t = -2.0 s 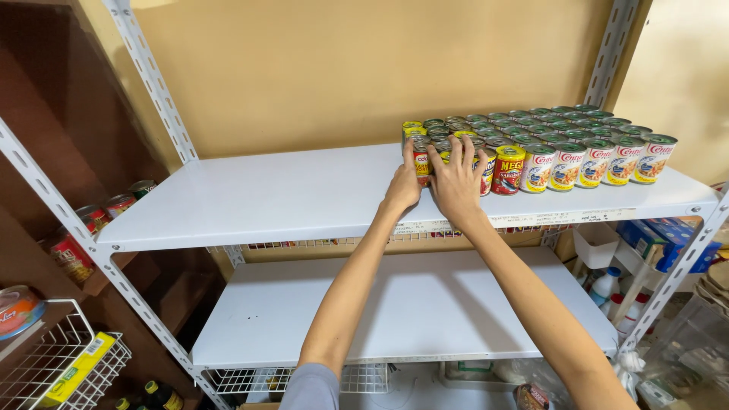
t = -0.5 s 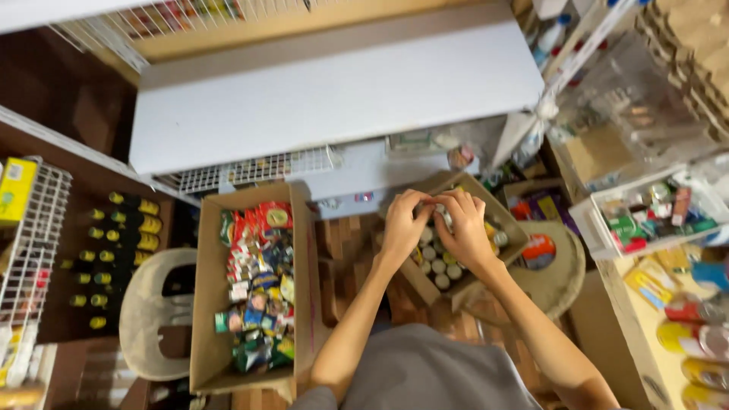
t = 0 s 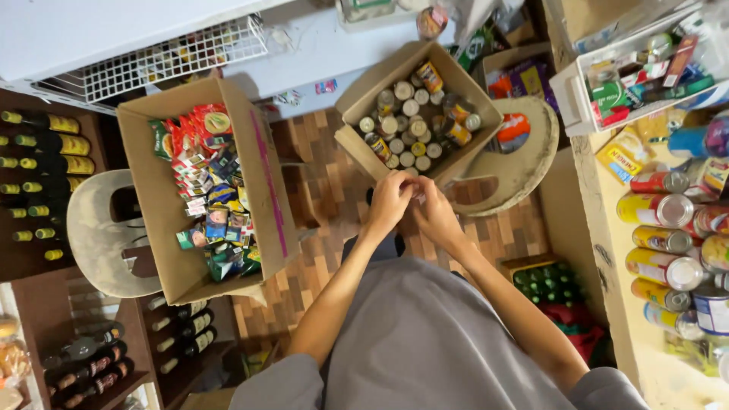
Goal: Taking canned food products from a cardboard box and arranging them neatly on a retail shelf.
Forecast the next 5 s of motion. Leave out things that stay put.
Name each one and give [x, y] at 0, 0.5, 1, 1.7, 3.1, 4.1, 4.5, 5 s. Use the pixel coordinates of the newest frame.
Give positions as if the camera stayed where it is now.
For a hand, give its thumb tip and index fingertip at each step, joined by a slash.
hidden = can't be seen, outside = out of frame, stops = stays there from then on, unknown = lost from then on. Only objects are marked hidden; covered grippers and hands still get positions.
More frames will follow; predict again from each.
green Mega sardines can with yellow lid: [418, 149] [418, 149] [418, 149] [401, 155] [445, 156] [398, 229] [372, 266] [352, 221]
left hand: [413, 183]/[414, 178] [419, 206]/[417, 204] [419, 182]/[418, 183] [407, 173]/[401, 164] [450, 174]/[437, 155] [393, 232]/[379, 214] [374, 269]/[353, 242] [348, 226]/[325, 191]
right hand: [415, 202]/[416, 179] [421, 216]/[421, 202] [423, 186]/[421, 175] [412, 173]/[412, 159] [444, 168]/[448, 162] [405, 235]/[400, 220] [385, 258]/[379, 240] [369, 205]/[358, 184]

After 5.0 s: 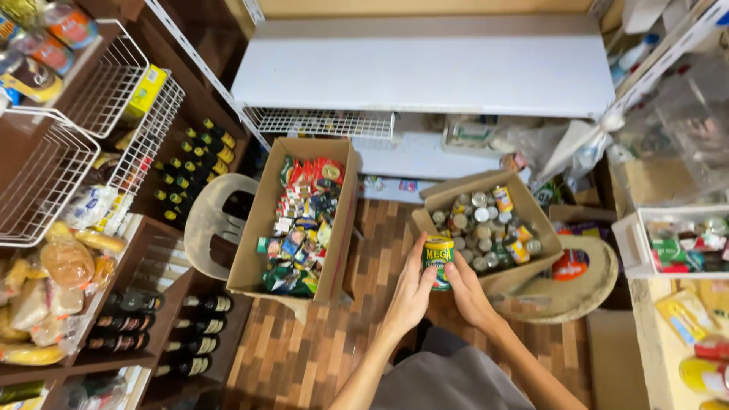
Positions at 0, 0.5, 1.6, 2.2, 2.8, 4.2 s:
green Mega sardines can with yellow lid: [439, 263] [464, 105] outside outside outside outside
left hand: [433, 267]/[422, 235] [456, 114]/[445, 82] outside outside outside outside
right hand: [448, 263]/[440, 246] [473, 115]/[463, 102] outside outside outside outside

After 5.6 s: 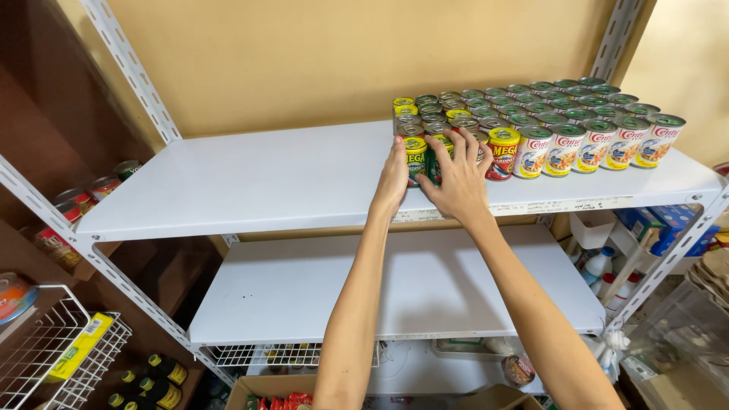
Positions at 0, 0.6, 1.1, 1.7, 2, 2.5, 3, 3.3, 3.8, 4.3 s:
left hand: [396, 138]/[410, 141] [404, 141]/[397, 140] [420, 171]/[394, 129] [424, 171]/[394, 129] [424, 169]/[379, 130] [440, 230]/[433, 216] outside outside outside outside
right hand: [416, 178]/[428, 138] [415, 178]/[431, 135] [431, 174]/[436, 137] [431, 174]/[437, 139] [431, 175]/[443, 132] [463, 247]/[483, 217] outside outside outside outside

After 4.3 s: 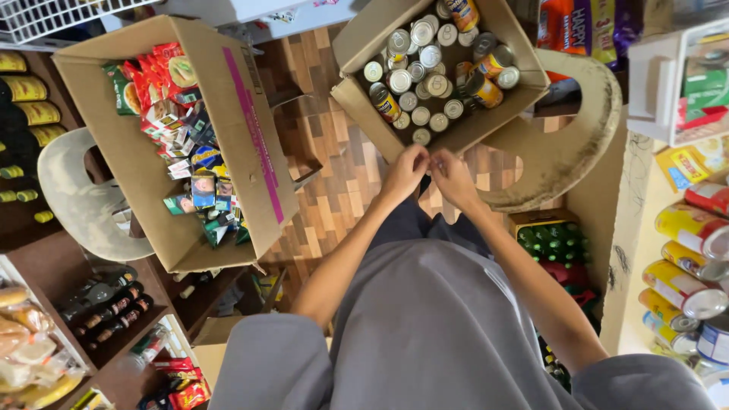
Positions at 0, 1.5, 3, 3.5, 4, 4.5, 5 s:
yellow Argentina corned beef can: hidden [440, 100] [260, 125] outside hidden hidden hidden
left hand: [430, 160]/[427, 158] [438, 116]/[439, 80] [231, 143]/[219, 96] outside unknown
right hand: [431, 164]/[431, 157] [445, 116]/[457, 88] [285, 131]/[275, 96] outside unknown

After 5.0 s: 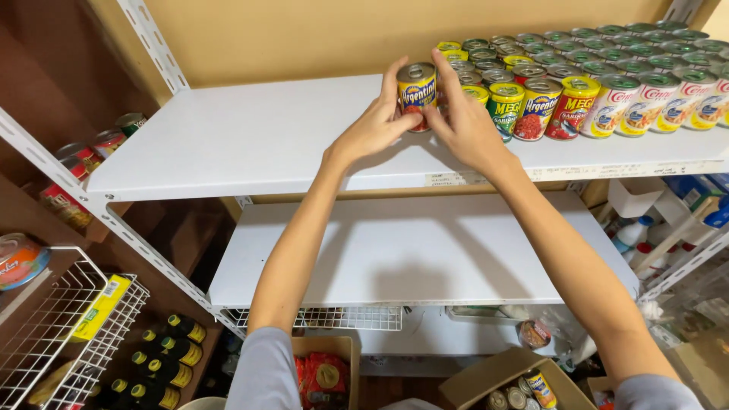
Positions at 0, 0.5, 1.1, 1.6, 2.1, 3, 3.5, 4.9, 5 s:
yellow Argentina corned beef can: [417, 97] [412, 132] [414, 140] [407, 145] [407, 134] [408, 139] [409, 141] [438, 102] [438, 102]
left hand: [418, 115]/[400, 53] [412, 149]/[409, 99] [413, 156]/[410, 100] [399, 145]/[403, 128] [398, 128]/[403, 114] [402, 127]/[407, 120] [401, 134]/[406, 124] [450, 142]/[443, 139] [458, 169]/[451, 165]
right hand: [424, 107]/[436, 52] [422, 140]/[422, 107] [429, 143]/[429, 117] [441, 128]/[422, 132] [439, 120]/[415, 120] [437, 129]/[414, 128] [437, 134]/[412, 129] [458, 143]/[463, 140] [470, 172]/[475, 169]

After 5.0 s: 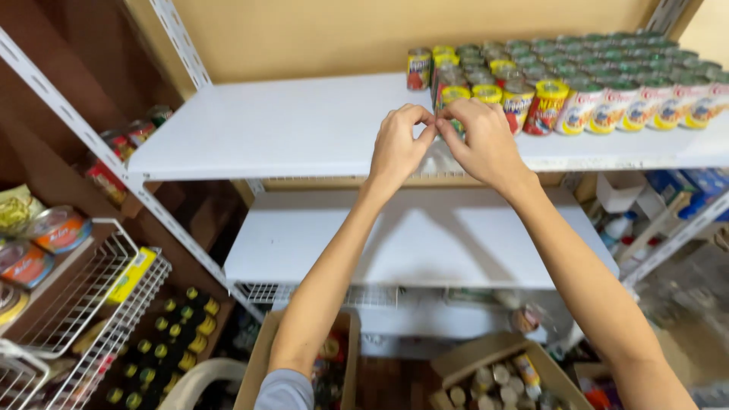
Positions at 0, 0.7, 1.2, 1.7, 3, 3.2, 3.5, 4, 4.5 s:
left hand: [435, 126]/[430, 124] outside/[469, 404] outside outside outside outside outside outside outside
right hand: [443, 124]/[447, 123] [483, 408]/[486, 401] outside outside outside outside outside outside outside

